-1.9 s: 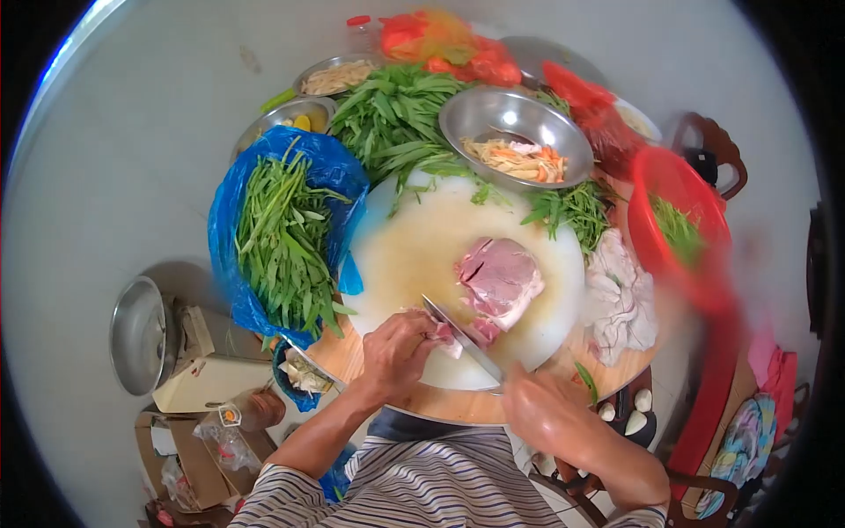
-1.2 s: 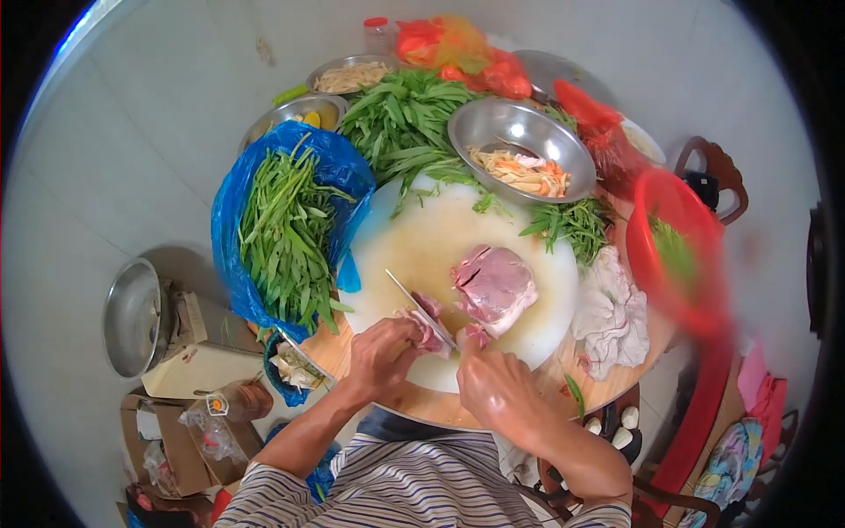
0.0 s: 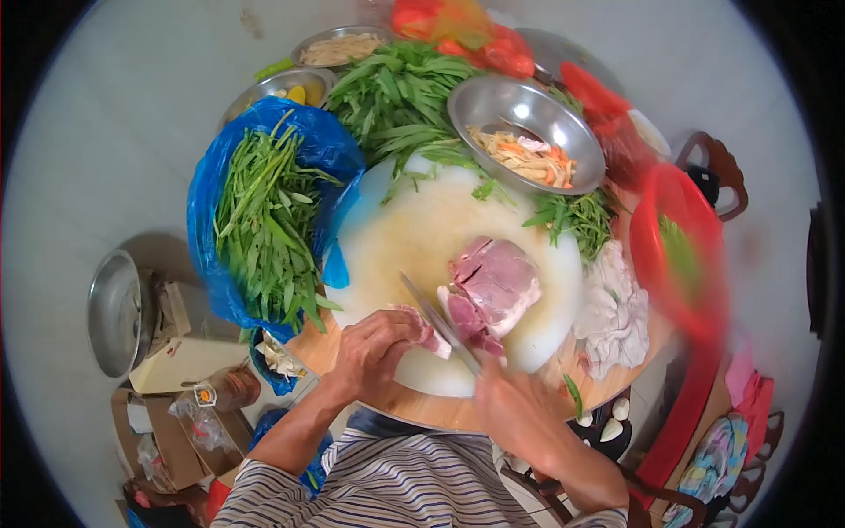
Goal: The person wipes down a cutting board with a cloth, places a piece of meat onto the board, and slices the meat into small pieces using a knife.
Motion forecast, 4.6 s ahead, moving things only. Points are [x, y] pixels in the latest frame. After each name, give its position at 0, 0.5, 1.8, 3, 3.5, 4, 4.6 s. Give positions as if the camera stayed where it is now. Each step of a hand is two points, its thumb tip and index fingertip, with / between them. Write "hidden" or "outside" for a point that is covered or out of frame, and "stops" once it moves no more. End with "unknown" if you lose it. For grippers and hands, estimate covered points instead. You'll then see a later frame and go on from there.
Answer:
steel cleaver: [441, 323] [479, 362] [454, 349] [459, 353] [385, 293] [443, 337] [440, 330]
small fatty strip of pork: [429, 335] [429, 332] [422, 329] [423, 330] [408, 316] [422, 325] [426, 331]
right hand: [477, 383]/[491, 377] [521, 421]/[533, 411] [505, 406]/[519, 402] [519, 409]/[529, 399] [449, 346]/[458, 334] [500, 391]/[510, 380] [495, 385]/[503, 367]

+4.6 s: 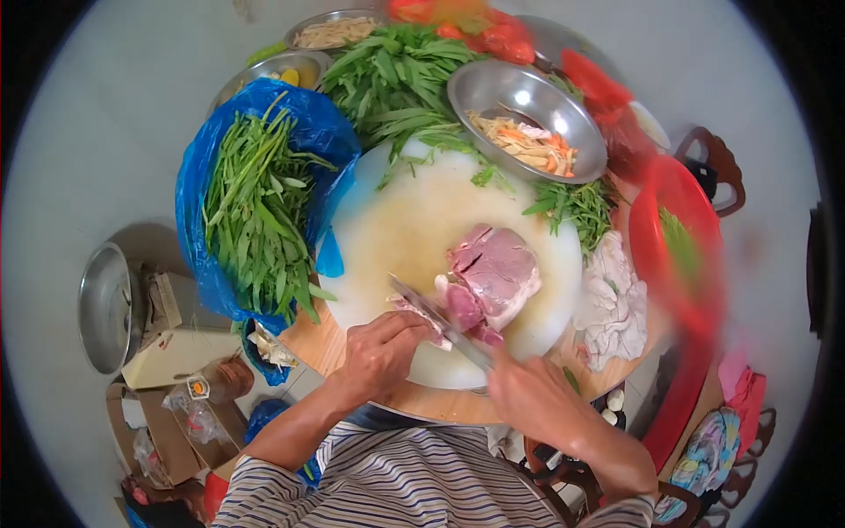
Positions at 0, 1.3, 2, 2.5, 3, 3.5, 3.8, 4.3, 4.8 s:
steel cleaver: [440, 321] [430, 320] [489, 377] [525, 329] [483, 352] [510, 320] [509, 326] [472, 319] [449, 320]
large chunk of raw pork: [496, 268] [496, 268] [496, 268] [500, 258] [496, 267] [506, 252] stops
small fatty strip of pork: [425, 322] [430, 332] [429, 330] [425, 335] [396, 305] [437, 313] [416, 308] [409, 320] [408, 323]
short pork piece with fat edge: [488, 338] [488, 338] [488, 338] [483, 335] hidden hidden hidden [516, 318] [516, 316]
long pork slice with white rind: [458, 302] [458, 302] [458, 302] [457, 301] [470, 289] [481, 279] [481, 285] [483, 294] [477, 296]
left hand: [417, 339]/[429, 335] [418, 333]/[426, 334] [412, 331]/[419, 330] [411, 337]/[434, 310] [389, 311]/[383, 284] [431, 318]/[435, 284] [409, 328]/[406, 284] [406, 330]/[405, 288] [397, 321]/[383, 284]
right hand: [496, 378]/[504, 360] [482, 387]/[487, 372] [545, 438]/[552, 423] [558, 402]/[568, 396] [533, 411]/[533, 400] [558, 380]/[565, 374] [550, 385]/[556, 380] [517, 381]/[532, 380] [497, 381]/[511, 378]

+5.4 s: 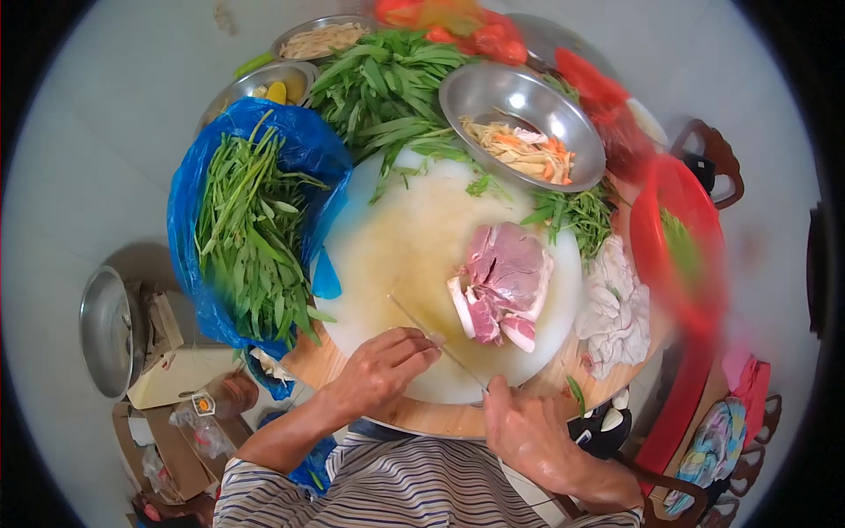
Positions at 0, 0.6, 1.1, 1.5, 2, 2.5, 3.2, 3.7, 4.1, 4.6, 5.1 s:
steel cleaver: [436, 341] [450, 354] [426, 333] [408, 309] [442, 350] [421, 301] [419, 309] [411, 322] [434, 350] [442, 356] [407, 328]
right hand: [490, 403]/[501, 399] [513, 421]/[517, 412] [492, 398]/[499, 385] [473, 372]/[477, 361] [503, 417]/[508, 403] [479, 375]/[490, 367] [473, 371]/[478, 353] [473, 391]/[483, 377] [498, 412]/[502, 402] [504, 422]/[513, 408] [471, 394]/[481, 384]

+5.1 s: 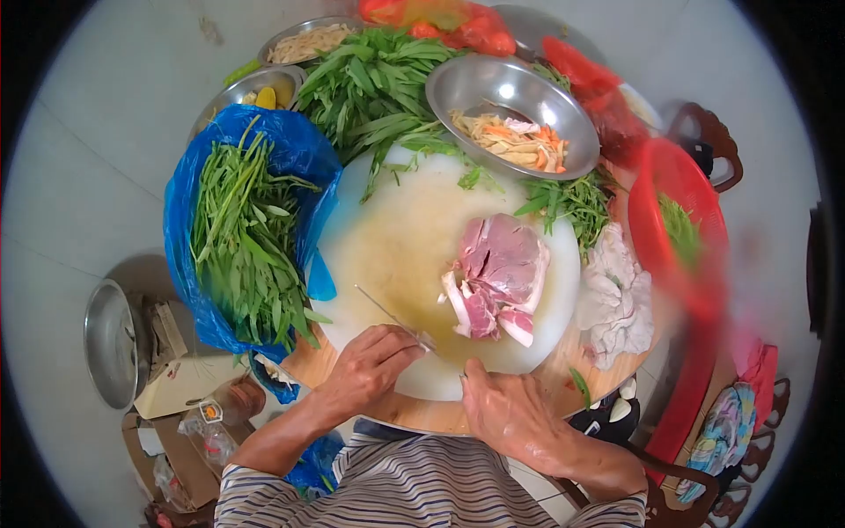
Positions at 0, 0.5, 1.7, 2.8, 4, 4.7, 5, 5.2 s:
steel cleaver: [403, 326] [398, 319] [421, 343] [413, 343] [456, 340] [424, 300] [464, 328] [434, 317]
small fatty strip of pork: [421, 341] [415, 340] [411, 341] [412, 350] [426, 334] [423, 324] [431, 335] [431, 335]
left hand: [399, 371]/[420, 348] [395, 371]/[417, 350] [396, 371]/[414, 353] [392, 378]/[414, 357] [408, 351]/[421, 331] [421, 366]/[442, 352] [417, 361]/[438, 349] [409, 350]/[427, 336]
right hand: [470, 390]/[480, 380] [471, 384]/[475, 371] [483, 403]/[494, 395] [485, 403]/[487, 393] [505, 400]/[518, 395] [469, 363]/[482, 358] [513, 396]/[526, 394] [486, 389]/[503, 384]

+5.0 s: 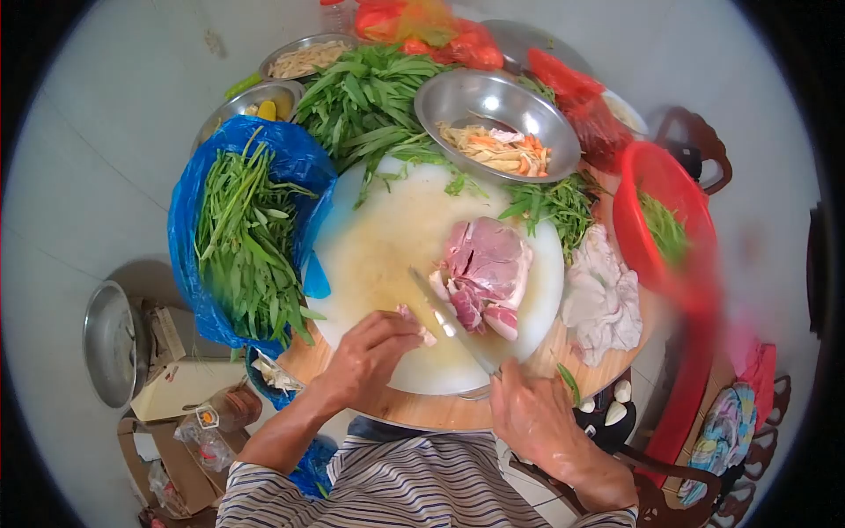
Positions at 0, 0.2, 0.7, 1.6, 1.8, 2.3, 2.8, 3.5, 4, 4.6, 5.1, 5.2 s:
steel cleaver: [449, 321] [420, 311] [428, 328] [397, 293] [436, 334] [405, 314] [409, 317] [413, 310] [418, 337] [424, 323] [420, 344] [415, 343]
small fatty strip of pork: [419, 329] [419, 330] [422, 332] [414, 325] [414, 330] [414, 331] [411, 331] [410, 331] [407, 334] [399, 337] stops
left hand: [406, 354]/[424, 341] [398, 344]/[415, 330] [399, 344]/[416, 328] [395, 346]/[415, 334] [393, 342]/[412, 335] [394, 342]/[411, 334] [387, 345]/[407, 333] [389, 343]/[408, 332] [388, 347]/[406, 335] [382, 345]/[402, 332] [379, 349]/[400, 333] [377, 350]/[398, 335]
right hand: [498, 386]/[510, 384] [471, 378]/[488, 374] [480, 393]/[490, 387] [447, 353]/[459, 346] [495, 392]/[501, 384] [462, 385]/[474, 377] [460, 382]/[470, 374] [464, 383]/[474, 376] [476, 402]/[483, 393] [475, 392]/[485, 384] [471, 411]/[482, 403] [471, 411]/[482, 403]

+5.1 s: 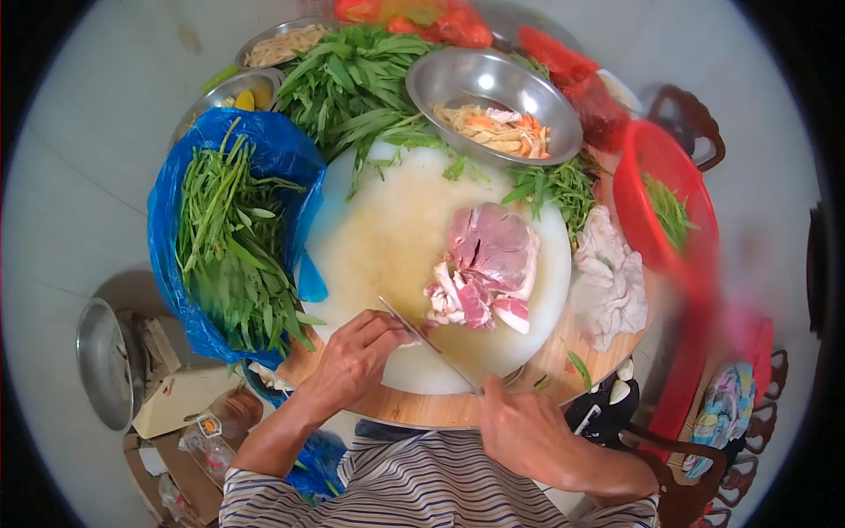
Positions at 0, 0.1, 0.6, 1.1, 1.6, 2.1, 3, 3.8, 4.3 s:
steel cleaver: [429, 345] [424, 343] [430, 340] [422, 344] [405, 333] [398, 332] [427, 343] [361, 310] [447, 310]
small fatty strip of pork: [408, 338] [404, 337] [399, 338] [404, 339] [401, 342] [398, 341] [388, 342] stops
left hand: [385, 352]/[408, 334] [383, 353]/[406, 336] [385, 348]/[403, 335] [384, 354]/[401, 338] [380, 353]/[397, 340] [378, 361]/[396, 341] [373, 354]/[390, 343] [372, 367]/[391, 351] [380, 346]/[390, 334]
right hand: [489, 411]/[499, 402] [489, 411]/[500, 402] [487, 398]/[500, 392] [481, 411]/[494, 401] [474, 400]/[480, 386] [456, 396]/[472, 388] [493, 408]/[501, 396] [433, 373]/[437, 361] [497, 374]/[509, 371]

